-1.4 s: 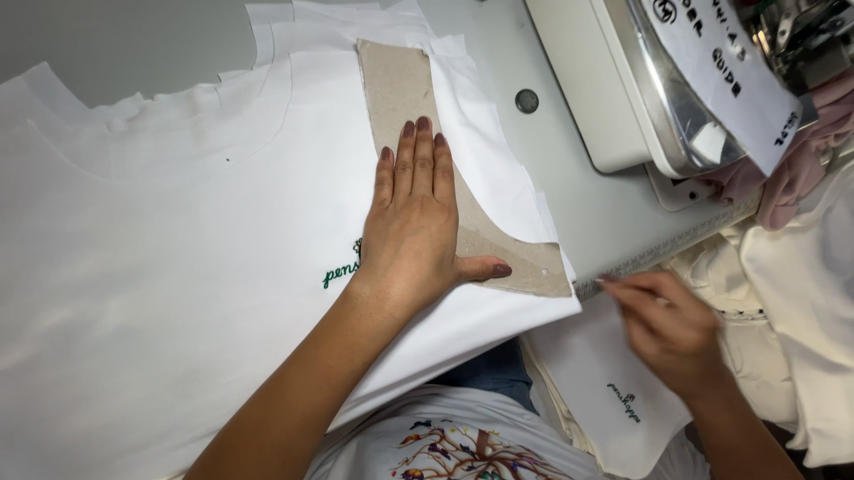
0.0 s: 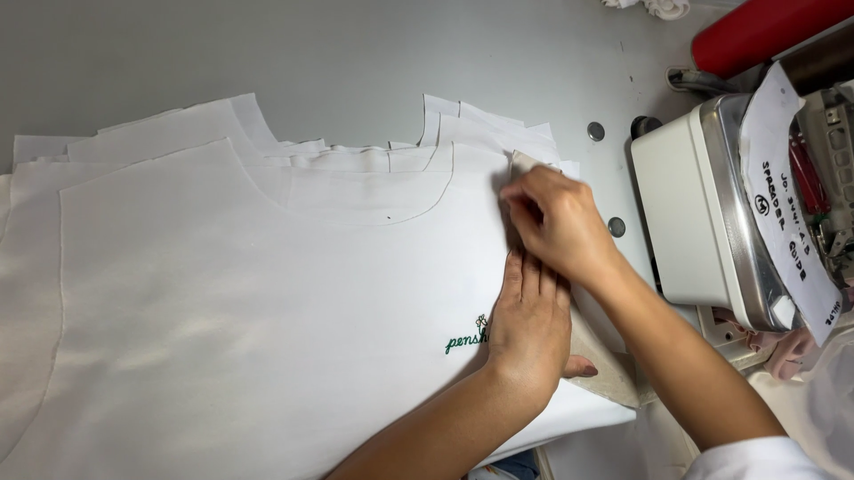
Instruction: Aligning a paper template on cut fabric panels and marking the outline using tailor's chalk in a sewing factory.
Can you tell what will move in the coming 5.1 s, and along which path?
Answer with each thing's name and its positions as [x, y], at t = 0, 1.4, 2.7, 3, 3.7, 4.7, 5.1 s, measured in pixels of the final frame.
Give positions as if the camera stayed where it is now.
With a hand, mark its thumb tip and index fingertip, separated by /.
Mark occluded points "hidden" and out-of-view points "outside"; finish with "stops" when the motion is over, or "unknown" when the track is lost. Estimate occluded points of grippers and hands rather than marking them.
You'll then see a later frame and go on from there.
curved paper template with brown back: [567, 300] [544, 281] hidden [566, 265] [600, 256] [107, 334] [121, 331]
left hand: [596, 370]/[557, 262] [523, 247]/[533, 216] unknown
right hand: [518, 202]/[505, 197] [560, 366]/[550, 369] unknown

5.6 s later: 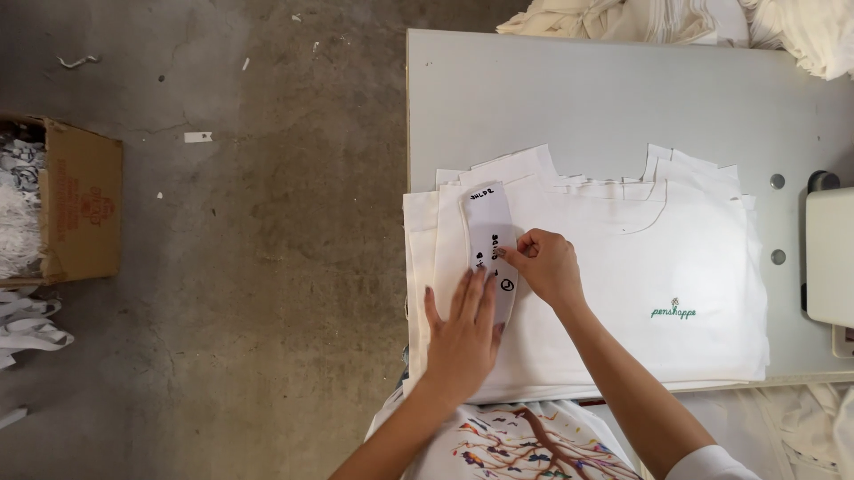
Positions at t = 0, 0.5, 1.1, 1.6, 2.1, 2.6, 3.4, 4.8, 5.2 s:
small white tailor's chalk: hidden hidden hidden [519, 225] [496, 210] [524, 233] [500, 323] [492, 338] [516, 321]
left hand: [495, 323]/[491, 275] [489, 308]/[485, 248] [486, 295]/[489, 225] [482, 294]/[498, 227] [480, 298]/[493, 227] [479, 300]/[494, 229] [484, 297]/[497, 231] [460, 371]/[499, 285] [457, 364]/[498, 287]
right hand: [504, 254]/[519, 258] [501, 246]/[516, 259] [497, 239]/[516, 255] [523, 226]/[520, 216] [502, 210]/[503, 211] [525, 234]/[520, 225] [505, 330]/[493, 329] [499, 339]/[493, 339] [523, 324]/[520, 322]

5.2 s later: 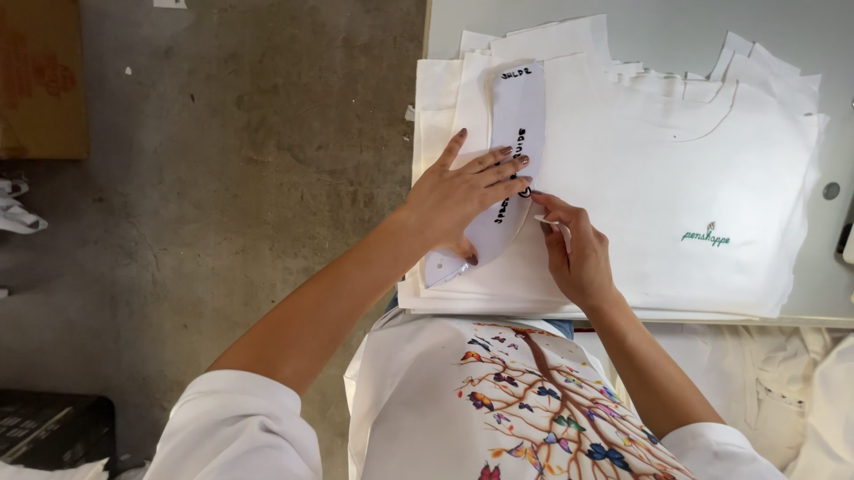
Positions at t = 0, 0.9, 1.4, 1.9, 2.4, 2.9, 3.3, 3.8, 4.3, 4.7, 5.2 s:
small white tailor's chalk: [543, 220] [573, 192] [583, 171] [592, 153] [538, 154] [540, 147] [545, 146] [675, 222] [558, 214] [560, 207] [564, 198]
left hand: [467, 265]/[527, 181] [468, 263]/[521, 173] [466, 261]/[521, 171] [466, 260]/[519, 169] [476, 235]/[515, 174] [473, 233]/[518, 160] [462, 246]/[522, 159] [463, 244]/[520, 156] [460, 245]/[520, 159] stops
right hand: [550, 225]/[548, 221] [575, 198]/[581, 192] [587, 177]/[592, 172] [584, 156]/[589, 151] [536, 151]/[537, 154] [542, 146]/[542, 147] [549, 146]/[551, 138] [681, 221]/[682, 222] [566, 215]/[556, 206] [567, 195]/[539, 175] [552, 240]/[523, 224]

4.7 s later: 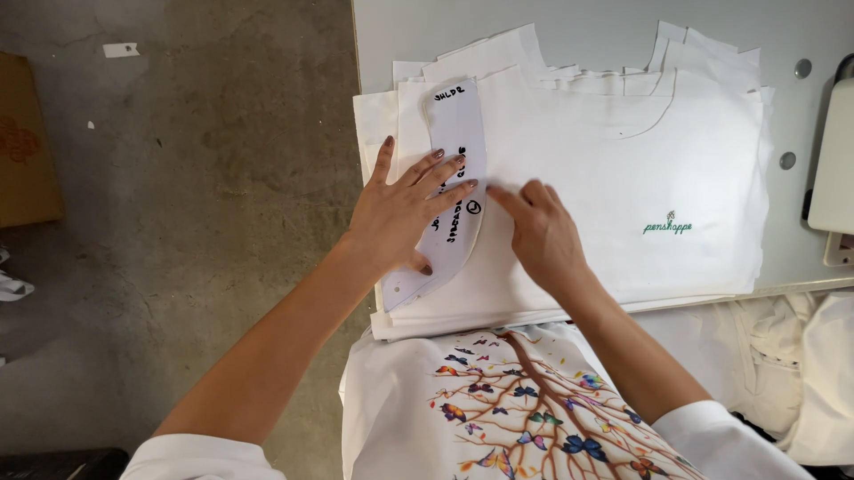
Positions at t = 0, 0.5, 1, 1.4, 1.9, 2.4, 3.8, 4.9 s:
small white tailor's chalk: [515, 225] [517, 215] [519, 205] [494, 172] [481, 186] [450, 271] [434, 295] hidden
left hand: [424, 274]/[471, 186] [423, 273]/[472, 186] [421, 275]/[473, 182] [419, 278]/[473, 182] [422, 276]/[473, 183] [436, 216]/[473, 190] [405, 237]/[473, 188] [406, 229]/[467, 183]
right hand: [521, 211]/[491, 194] [513, 257]/[483, 244] [524, 213]/[512, 191] [508, 168]/[497, 171] [495, 219]/[496, 219] [465, 265]/[446, 262] [450, 291]/[439, 295] [408, 299]/[393, 301]

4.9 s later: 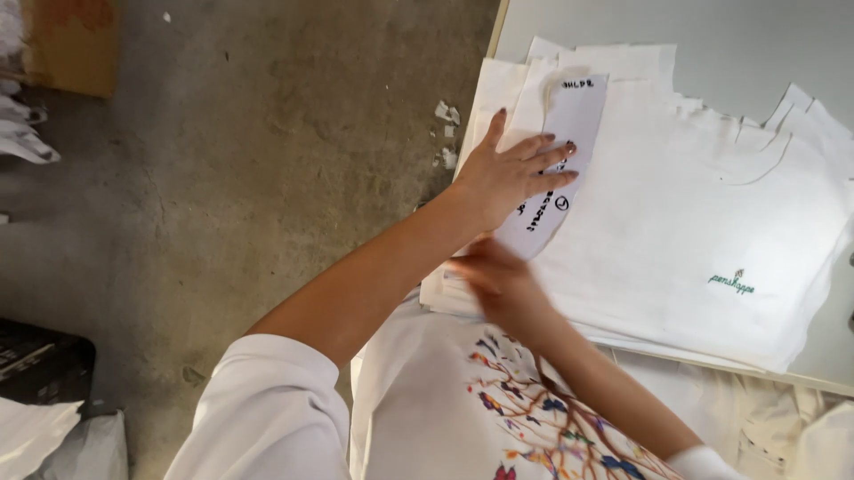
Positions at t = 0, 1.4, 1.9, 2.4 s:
curved paper template with brown back: [547, 193] outside outside outside
white shirt panel with green logo: [674, 227] [674, 227] [674, 227] [794, 271]
left hand: [492, 200]/[571, 174] [615, 13]/outside unknown
right hand: [473, 267]/[462, 265] [810, 353]/[802, 354] [749, 372]/[780, 354] outside

